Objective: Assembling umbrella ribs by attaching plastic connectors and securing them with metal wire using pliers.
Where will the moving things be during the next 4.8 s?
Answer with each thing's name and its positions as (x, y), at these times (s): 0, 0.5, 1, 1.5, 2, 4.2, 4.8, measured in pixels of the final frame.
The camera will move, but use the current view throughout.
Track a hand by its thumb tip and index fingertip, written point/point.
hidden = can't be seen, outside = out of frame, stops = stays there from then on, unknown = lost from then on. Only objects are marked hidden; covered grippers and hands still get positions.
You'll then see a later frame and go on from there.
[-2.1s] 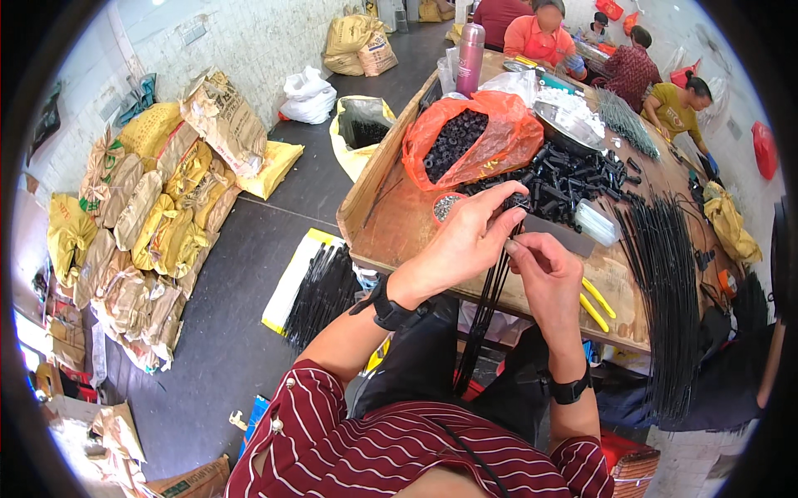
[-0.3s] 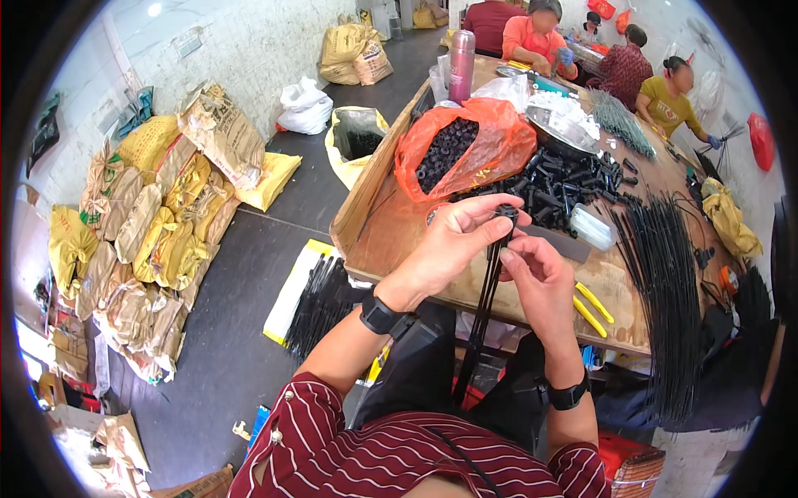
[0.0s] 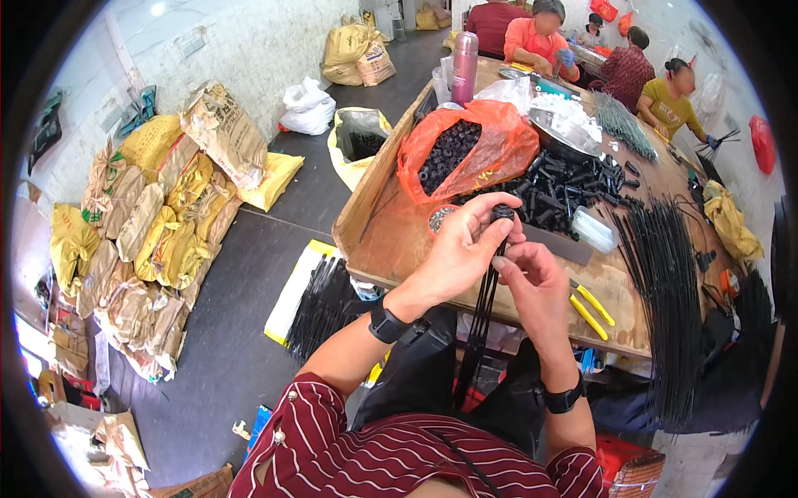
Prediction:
black umbrella rib bundle with plastic connector: (483, 309) (481, 311) (479, 313) (491, 319) (490, 316) (506, 305) (499, 312)
yellow-handled pliers: (583, 303) (583, 303) (583, 303) (583, 303) (583, 303) (590, 249) (579, 280)
left hand: (513, 228)/(520, 205) (506, 225)/(521, 208) (509, 230)/(517, 206) (528, 231)/(535, 218) (525, 233)/(533, 230) (551, 215)/(562, 211) (545, 213)/(562, 216)
right hand: (500, 262)/(505, 259) (494, 268)/(503, 264) (496, 265)/(501, 255) (512, 268)/(488, 272) (504, 277)/(489, 278) (589, 262)/(586, 227) (571, 296)/(569, 282)

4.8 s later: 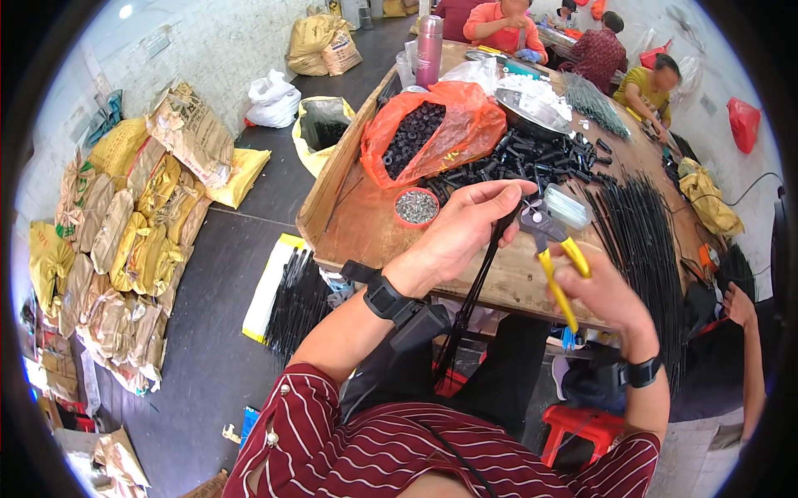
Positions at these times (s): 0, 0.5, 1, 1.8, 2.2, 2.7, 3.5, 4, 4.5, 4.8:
black umbrella rib bundle with plastic connector: (474, 294) (475, 299) (464, 296) (464, 292) (464, 297) (467, 300) (459, 298) (404, 287) (385, 282) (384, 282)
yellow-handled pliers: (556, 258) (547, 270) (548, 262) (553, 242) (547, 262) (549, 268) (548, 264) (478, 206) (426, 199) (433, 184)
left hand: (517, 190)/(535, 192) (510, 197)/(527, 202) (510, 196)/(527, 201) (503, 187)/(523, 198) (509, 194)/(528, 204) (512, 200)/(535, 211) (486, 191)/(511, 201) (384, 184)/(414, 187) (366, 195)/(394, 195) (368, 195)/(396, 196)
right hand: (549, 274)/(545, 260) (528, 313)/(534, 284) (547, 305)/(545, 261) (571, 272)/(575, 227) (566, 269)/(534, 273) (569, 272)/(534, 285) (546, 284)/(522, 286) (474, 224)/(480, 217) (437, 212)/(439, 200) (438, 205)/(442, 196)

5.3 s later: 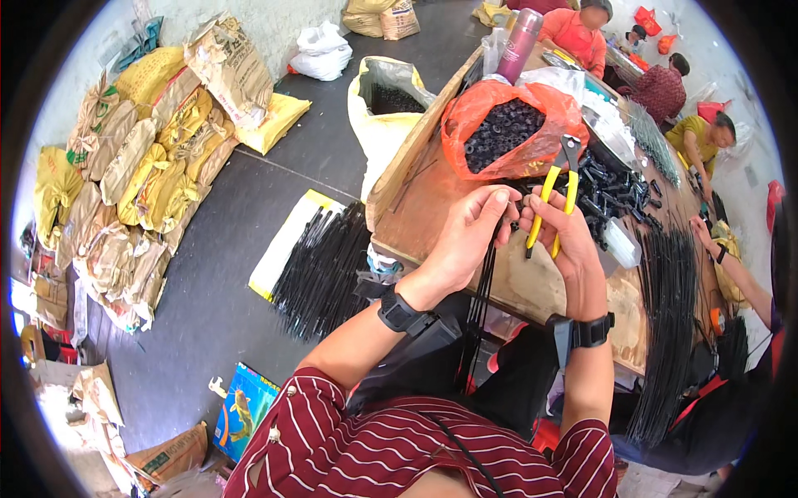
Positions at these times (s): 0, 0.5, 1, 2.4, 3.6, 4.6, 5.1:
black umbrella rib bundle with plastic connector: (483, 289) (514, 306) (530, 310) (541, 316) (550, 323) (544, 320) (555, 329)
yellow-handled pliers: (557, 192) (595, 209) (619, 224) (629, 240) (638, 247) (614, 297) (608, 312)
left hand: (502, 194)/(521, 199) (555, 210)/(569, 214) (578, 212)/(587, 217) (598, 227)/(610, 231) (616, 241)/(623, 242) (602, 229)/(605, 248) (596, 241)/(607, 258)
right hand: (535, 200)/(532, 191) (568, 218)/(580, 208) (593, 229)/(598, 216) (598, 241)/(596, 227) (613, 254)/(619, 236) (619, 304)/(601, 292) (612, 317)/(596, 311)

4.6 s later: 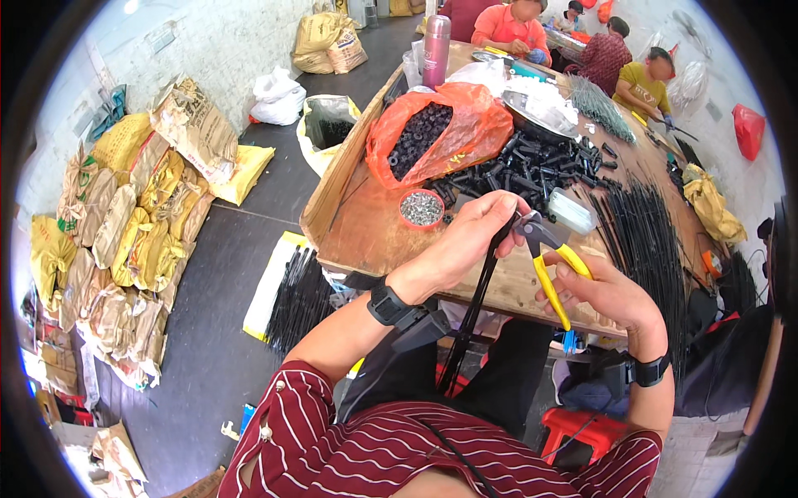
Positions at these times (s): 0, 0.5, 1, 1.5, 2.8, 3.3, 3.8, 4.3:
yellow-handled pliers: (555, 261) (559, 275) (576, 263) (560, 271) (567, 270) (562, 269) (570, 268) (561, 267)
left hand: (512, 195)/(530, 215) (504, 208)/(531, 223) (530, 203)/(552, 216) (527, 212)/(540, 224) (524, 206)/(537, 226) (521, 203)/(537, 222) (526, 207)/(538, 225) (516, 198)/(531, 219)
right hand: (559, 267)/(543, 261) (552, 281)/(539, 280) (578, 276)/(563, 272) (567, 281)/(547, 284) (573, 275)/(552, 269) (574, 272)/(550, 264) (578, 272)/(557, 263) (566, 264)/(555, 265)

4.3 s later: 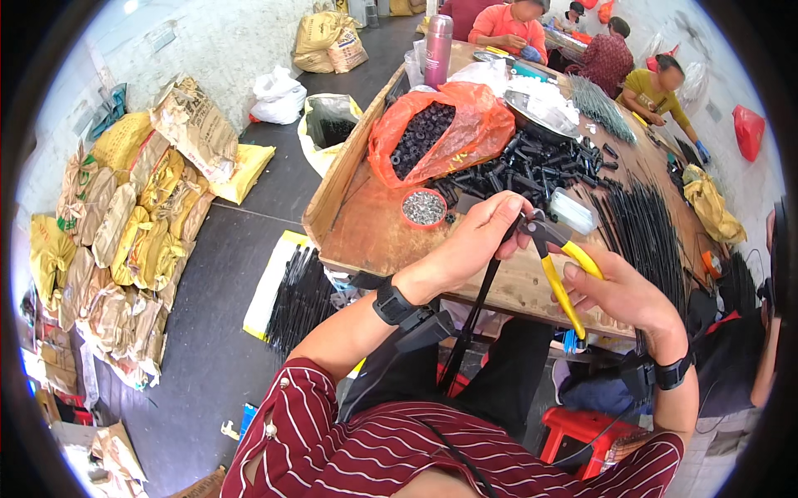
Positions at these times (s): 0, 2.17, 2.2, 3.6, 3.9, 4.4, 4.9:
black umbrella rib bundle with plastic connector: (479, 303) (292, 276) (292, 274) hidden hidden hidden hidden
bunch of loose black umbrella ribs: hidden hidden hidden (639, 277) (644, 271) (714, 185) (679, 204)
left hand: (517, 196)/(532, 217) (291, 282)/(281, 276) (295, 277)/(288, 271) (414, 304)/(420, 281) (425, 306)/(431, 288) (463, 313)/(470, 296) (531, 325)/(537, 311)
right hand: (567, 261)/(556, 263) (576, 279)/(594, 268) (585, 279)/(603, 268) (639, 273)/(636, 288) (641, 269)/(641, 289) (716, 176)/(703, 181) (678, 202)/(671, 202)

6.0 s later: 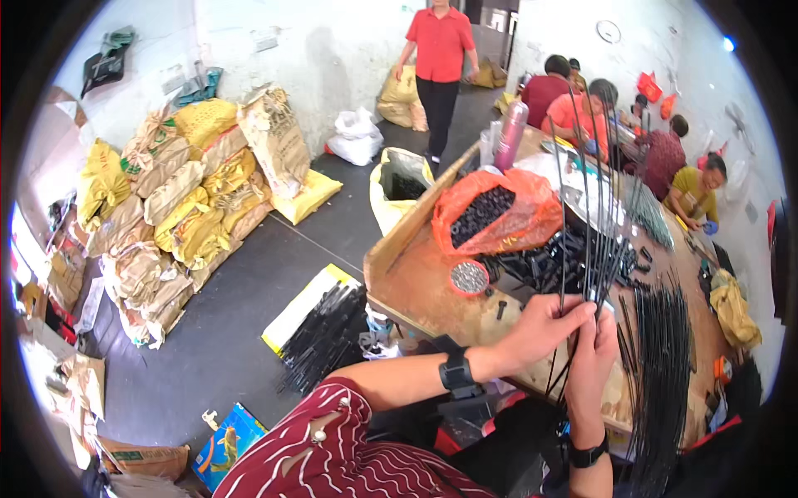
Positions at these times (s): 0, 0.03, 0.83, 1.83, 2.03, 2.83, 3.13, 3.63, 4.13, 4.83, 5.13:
bunch of loose black umbrella ribs: (591, 286) (592, 289) (561, 284) (563, 292) (556, 289) (578, 300) (555, 279) (577, 299) (576, 323) (574, 326) (574, 318)
left hand: (588, 306)/(595, 315) (588, 304)/(595, 317) (571, 275)/(584, 281) (574, 277)/(581, 286) (572, 277)/(577, 283) (586, 301)/(579, 287) (574, 283)/(578, 276) (586, 302)/(590, 309) (586, 320)/(595, 337) (583, 333)/(592, 337) (580, 302)/(586, 335)
right hand: (590, 313)/(581, 311) (590, 315)/(580, 314) (681, 290)/(670, 283) (638, 316)/(629, 313) (618, 322)/(610, 320) (578, 334)/(565, 332) (649, 324)/(641, 316) (635, 345)/(648, 334) (574, 328)/(569, 294) (582, 318)/(570, 296) (579, 315)/(567, 312)

